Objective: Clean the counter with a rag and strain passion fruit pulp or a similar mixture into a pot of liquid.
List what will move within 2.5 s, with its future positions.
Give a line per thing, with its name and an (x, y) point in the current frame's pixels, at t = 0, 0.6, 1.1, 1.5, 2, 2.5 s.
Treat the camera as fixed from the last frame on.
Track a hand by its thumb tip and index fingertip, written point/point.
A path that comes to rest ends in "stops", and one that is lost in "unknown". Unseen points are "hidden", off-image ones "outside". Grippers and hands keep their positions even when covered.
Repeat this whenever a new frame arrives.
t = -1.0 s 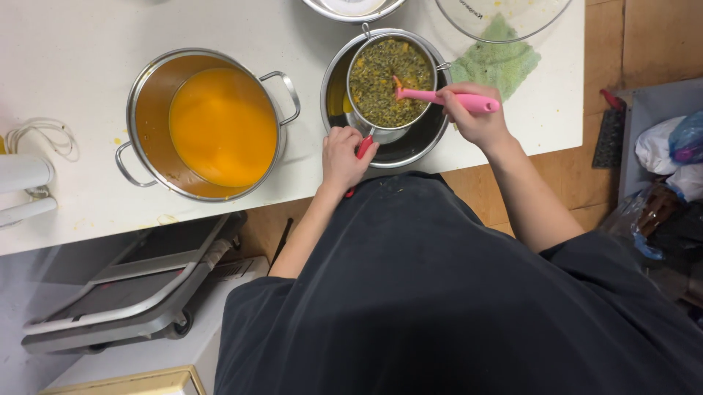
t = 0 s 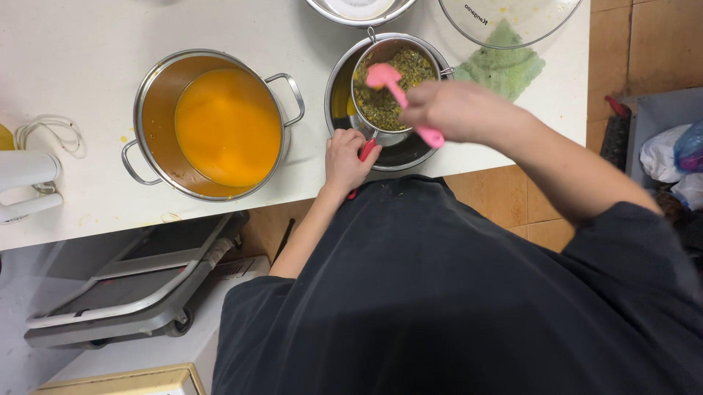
pink silicone spatula: (403, 102) (454, 81) (447, 91) (450, 99) (443, 110) (423, 100)
right hand: (424, 129)/(405, 121) (465, 77)/(463, 80) (459, 86)/(452, 87) (472, 91)/(465, 94) (460, 108)/(455, 111) (435, 100)/(432, 100)

